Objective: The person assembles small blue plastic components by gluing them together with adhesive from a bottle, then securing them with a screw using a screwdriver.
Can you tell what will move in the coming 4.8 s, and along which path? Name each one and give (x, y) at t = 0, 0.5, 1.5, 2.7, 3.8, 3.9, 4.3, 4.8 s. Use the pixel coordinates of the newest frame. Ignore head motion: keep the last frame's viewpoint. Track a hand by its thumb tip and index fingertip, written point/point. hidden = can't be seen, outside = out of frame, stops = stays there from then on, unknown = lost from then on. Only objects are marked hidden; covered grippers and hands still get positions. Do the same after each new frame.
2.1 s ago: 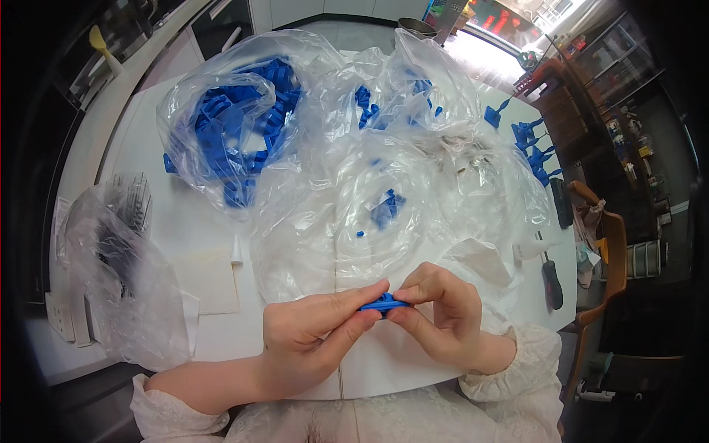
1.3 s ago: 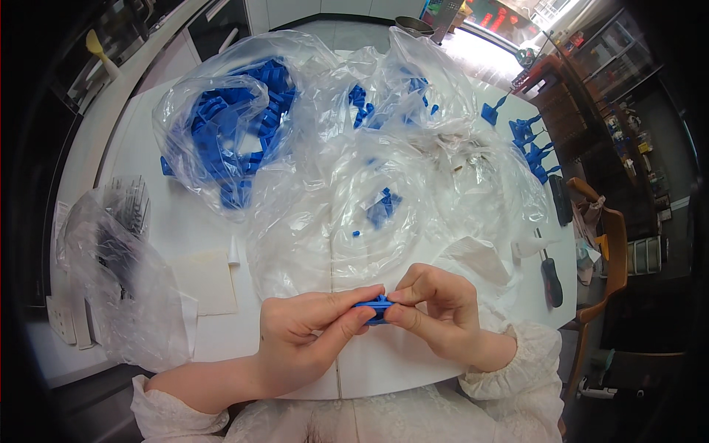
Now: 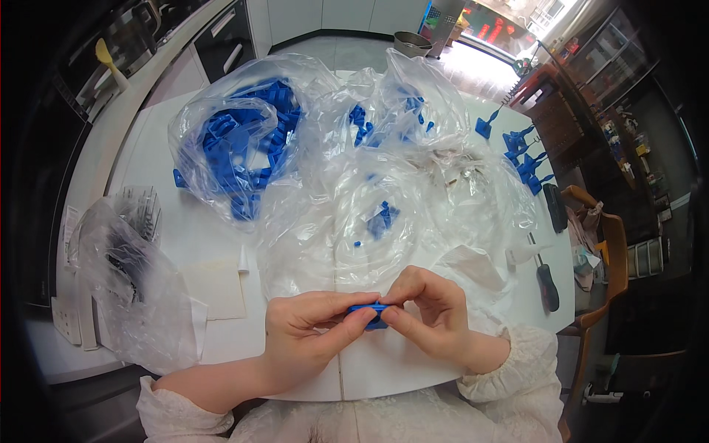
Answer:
blue rectangular plastic base: (370, 315) (373, 312) (378, 288) (372, 291) (373, 299) (372, 299) (372, 300) (373, 305)
left hand: (364, 315)/(373, 294) (363, 314)/(373, 292) (356, 301)/(364, 271) (357, 302)/(358, 266) (363, 316)/(365, 283) stops
right hand: (387, 312)/(388, 305) (386, 313)/(390, 304) (395, 297)/(398, 275) (384, 304)/(385, 276) (383, 316)/(385, 285) (382, 316)/(385, 284) (387, 306)/(384, 285) (392, 302)/(388, 290)

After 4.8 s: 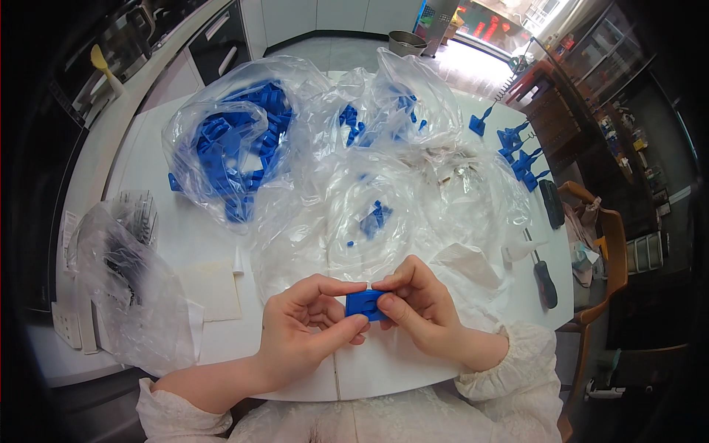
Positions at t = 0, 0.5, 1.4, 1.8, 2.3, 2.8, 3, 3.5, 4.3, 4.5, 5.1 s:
blue rectangular plastic base: (366, 305) (361, 295) (352, 312) (354, 314) (353, 320) (353, 318) (356, 318) (356, 320) (354, 317) (357, 293) (362, 303)
left hand: (358, 321)/(359, 287) (352, 314)/(346, 273) (336, 317)/(329, 312) (339, 319)/(333, 316) (340, 323)/(331, 325) (341, 321)/(336, 324) (344, 319)/(339, 321) (344, 323)/(339, 325) (339, 318)/(335, 312) (341, 302)/(337, 285) (354, 319)/(347, 297)
right hand: (384, 302)/(381, 290) (385, 296)/(364, 276) (369, 315)/(347, 296) (368, 314)/(345, 299) (367, 319)/(342, 300) (367, 318)/(342, 300) (372, 313)/(345, 297) (372, 317)/(344, 301) (370, 313)/(345, 294) (375, 309)/(352, 275) (376, 315)/(366, 291)

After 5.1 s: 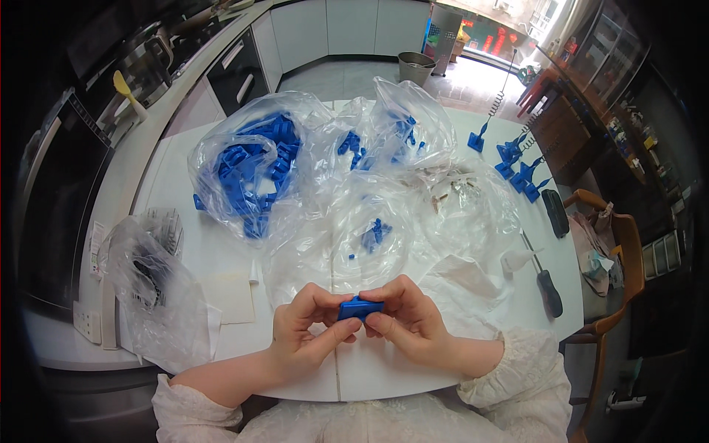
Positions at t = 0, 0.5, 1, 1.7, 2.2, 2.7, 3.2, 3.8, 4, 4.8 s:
blue rectangular plastic base: (360, 309) (363, 313) (375, 317) (359, 306) (362, 314) (356, 295) (366, 303) (372, 313) (372, 314) (370, 308)
left hand: (353, 323)/(347, 303) (353, 327)/(352, 304) (362, 337)/(356, 287) (354, 316)/(360, 285) (358, 329)/(364, 298) (353, 309)/(355, 282) (352, 302)/(360, 278) (368, 321)/(371, 291) (369, 321)/(371, 292) (372, 326)/(370, 284)
right hand: (373, 321)/(363, 298) (372, 324)/(369, 294) (374, 332)/(373, 297) (366, 324)/(369, 296) (381, 302)/(382, 301) (461, 203)/(464, 200) (443, 197)/(440, 193) (456, 184)/(458, 180) (469, 175)/(456, 173) (419, 139)/(424, 140)

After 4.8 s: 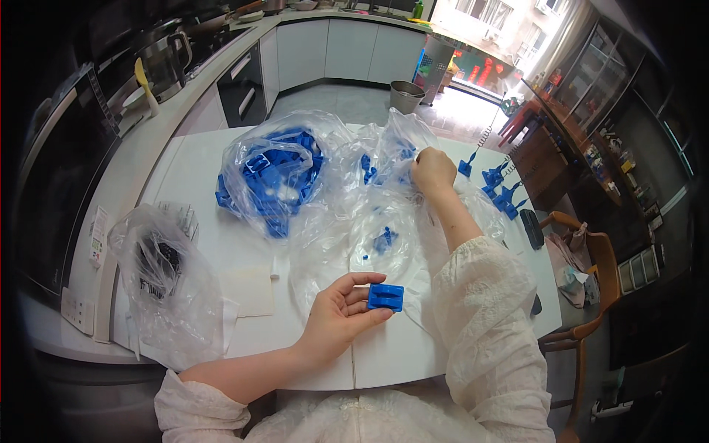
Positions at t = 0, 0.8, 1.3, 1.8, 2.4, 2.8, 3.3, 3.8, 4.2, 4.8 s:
blue rectangular plastic base: (385, 298) (374, 284) (365, 279) (375, 300) (387, 300) (389, 304) (388, 308) (377, 304) (380, 297) (378, 297)
small blue plastic stem: hidden (389, 229) (371, 283) (385, 295) (406, 285) (403, 287) (396, 293) (387, 303) (364, 289) (354, 287)
left hand: (389, 313)/(383, 279) (373, 294)/(374, 266) (367, 291)/(374, 274) (381, 306)/(388, 297) (385, 312)/(391, 280) (386, 317)/(390, 285) (385, 320)/(389, 290) (380, 315)/(387, 292) (369, 302)/(376, 286) (361, 299)/(362, 285)
right hand: (417, 163)/(421, 164) (400, 245)/(397, 234) (383, 295)/(384, 285) (393, 304)/(381, 279) (411, 285)/(405, 270) (405, 290)/(401, 277) (398, 296)/(394, 285) (391, 311)/(386, 294) (411, 269)/(393, 255) (408, 285)/(405, 274)

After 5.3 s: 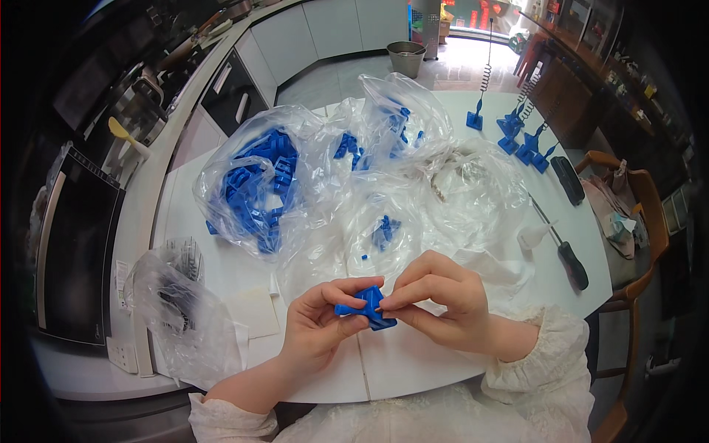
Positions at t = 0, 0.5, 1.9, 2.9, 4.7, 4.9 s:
blue rectangular plastic base: (374, 308) (371, 299) stops
small blue plastic stem: (350, 310) (357, 297) (357, 308) (363, 302) (368, 298) (362, 285)
small metal screw: (379, 309) (382, 298) stops
left hand: (363, 322)/(357, 305) (366, 318)/(360, 296) (360, 312)/(361, 297) (363, 308)/(364, 293) (364, 306)/(361, 288) (362, 298)/(362, 282)
right hand: (394, 312)/(390, 302) (394, 299)/(397, 288) stops

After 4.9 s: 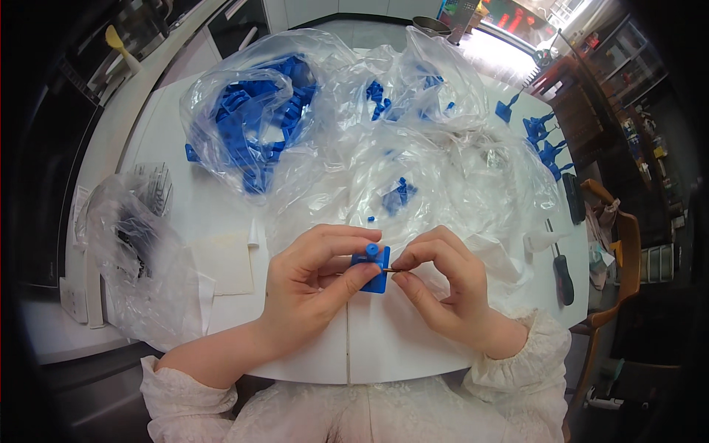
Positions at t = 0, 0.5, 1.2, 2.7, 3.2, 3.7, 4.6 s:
small blue plastic stem: (371, 253) (367, 262) (369, 256) (381, 251) (381, 251) (394, 278) (408, 286)
left hand: (368, 268)/(372, 249) (363, 271)/(372, 260) (368, 273)/(373, 262) (376, 265)/(388, 242) (374, 265)/(386, 239) (382, 286)/(384, 257) (383, 297)/(374, 257)
right hand: (405, 274)/(406, 262) (400, 275)/(400, 266) (396, 279)/(407, 273) (408, 271)/(408, 259) (411, 272)/(411, 257) (424, 278)/(401, 263) (420, 295)/(413, 275)

